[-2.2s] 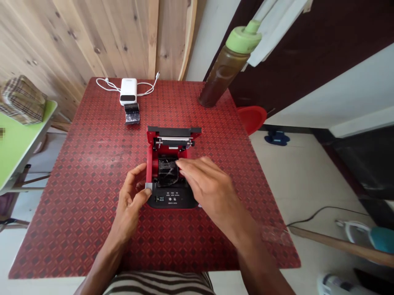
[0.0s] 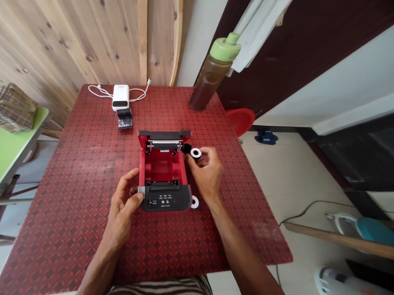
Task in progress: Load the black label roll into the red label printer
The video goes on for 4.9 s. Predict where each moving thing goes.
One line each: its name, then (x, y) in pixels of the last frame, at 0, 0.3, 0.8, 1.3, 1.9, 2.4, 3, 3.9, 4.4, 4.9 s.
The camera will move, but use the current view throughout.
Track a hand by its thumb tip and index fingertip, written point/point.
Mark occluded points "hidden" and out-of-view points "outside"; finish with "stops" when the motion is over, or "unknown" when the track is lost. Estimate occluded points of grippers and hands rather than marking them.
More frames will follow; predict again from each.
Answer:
black label roll: (193, 153) (188, 166) (188, 163) stops
black label roll: (194, 202) (194, 202) (194, 202) (197, 202) (166, 178) (158, 171) stops
right hand: (188, 155)/(196, 154) (182, 169)/(185, 164) (195, 179)/(194, 163) (191, 203)/(191, 196) (170, 183)/(163, 176) (167, 174)/(156, 176) (165, 167)/(160, 172) (165, 177)/(152, 182) (174, 179)/(160, 192) (167, 177)/(167, 191)

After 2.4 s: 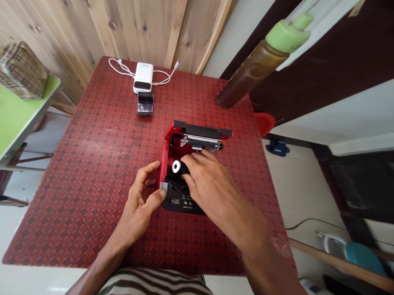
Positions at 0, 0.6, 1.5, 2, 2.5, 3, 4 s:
left hand: (165, 187)/(162, 165) (165, 187)/(162, 165) (166, 186)/(162, 164) (166, 185)/(162, 164) (166, 186)/(162, 163) (162, 162)/(161, 147) (176, 173)/(166, 151)
right hand: (189, 171)/(176, 171) (184, 162)/(177, 167) (187, 175)/(172, 178) (199, 180)/(181, 191) (189, 176)/(188, 191) (200, 187)/(195, 197) (200, 197)/(204, 182)

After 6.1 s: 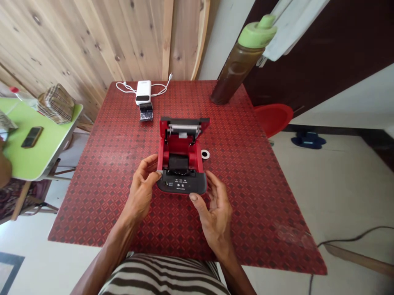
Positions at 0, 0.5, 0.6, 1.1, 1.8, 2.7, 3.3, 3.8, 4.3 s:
black label roll: (205, 155) (205, 155) (205, 155) (205, 155) (205, 155) (205, 155) (215, 156) (193, 169) (177, 163)
black label roll: (179, 163) (179, 163) (179, 163) (175, 160) (234, 169) (208, 199) stops
left hand: (162, 172)/(159, 157) (156, 171)/(159, 158) (153, 169)/(158, 158) (160, 171)/(160, 156) stops
right hand: (191, 192)/(204, 173) (194, 193)/(204, 173) (199, 190)/(208, 169) (178, 159)/(172, 163) (224, 172)/(229, 161) (214, 204)/(214, 187) (209, 159)/(211, 154) (200, 179)/(192, 170) (181, 164)/(175, 164)

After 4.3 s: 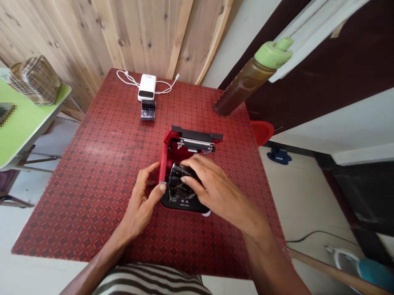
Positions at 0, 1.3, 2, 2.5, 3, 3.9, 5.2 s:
left hand: (164, 181)/(162, 165) (165, 181)/(162, 165) (177, 123)/(172, 138) (172, 169)/(162, 151) (175, 172)/(167, 153) (166, 183)/(163, 163) (165, 183)/(162, 164)
right hand: (185, 174)/(178, 173) (184, 185)/(175, 184) (193, 195)/(183, 192) (192, 196)/(182, 192) (194, 192)/(199, 173) (203, 207)/(217, 188) (179, 163)/(172, 163)

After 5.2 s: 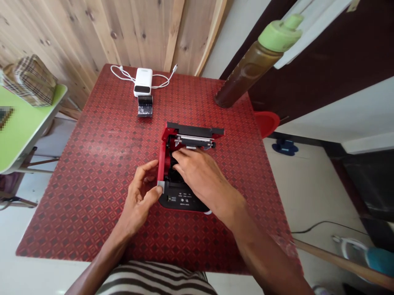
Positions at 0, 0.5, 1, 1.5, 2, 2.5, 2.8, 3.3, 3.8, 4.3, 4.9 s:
black label roll: (175, 168) (174, 163) (174, 163) (248, 156) (212, 160) stops
black label roll: (208, 212) (208, 212) (208, 212) (208, 212) (208, 212) (208, 212) (208, 212) (248, 217) (186, 172) (177, 167) (179, 167)
right hand: (178, 160)/(171, 161) (178, 159)/(170, 155) (178, 162)/(171, 161) (240, 155)/(248, 148) (204, 155)/(211, 158) (206, 174)/(210, 158) (208, 213)/(210, 198) (230, 218)/(231, 205) (193, 176)/(185, 174) (183, 164)/(175, 164) (184, 176)/(176, 185)

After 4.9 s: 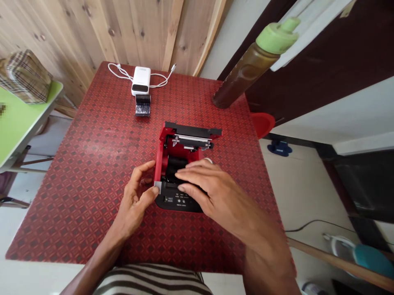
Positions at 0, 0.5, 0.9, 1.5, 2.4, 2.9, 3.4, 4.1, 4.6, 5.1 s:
red and black label printer: (185, 168) (184, 168) (184, 169) (184, 169) (185, 168) (184, 167) (184, 169) (182, 174) stops
left hand: (159, 183)/(157, 164) (159, 183)/(157, 163) (158, 183)/(157, 163) (159, 183)/(157, 162) (159, 183)/(157, 162) (157, 154)/(153, 139) (170, 123)/(171, 135) (165, 173)/(161, 152) (166, 173)/(162, 150) (159, 183)/(157, 162)
right hand: (181, 176)/(173, 185) (188, 178)/(184, 197) (188, 176)/(186, 192) (182, 177)/(188, 192) (165, 175)/(169, 187) (183, 175)/(171, 180) (186, 194)/(176, 188) (189, 196)/(185, 183) (191, 194)/(193, 176) (205, 212)/(212, 191)

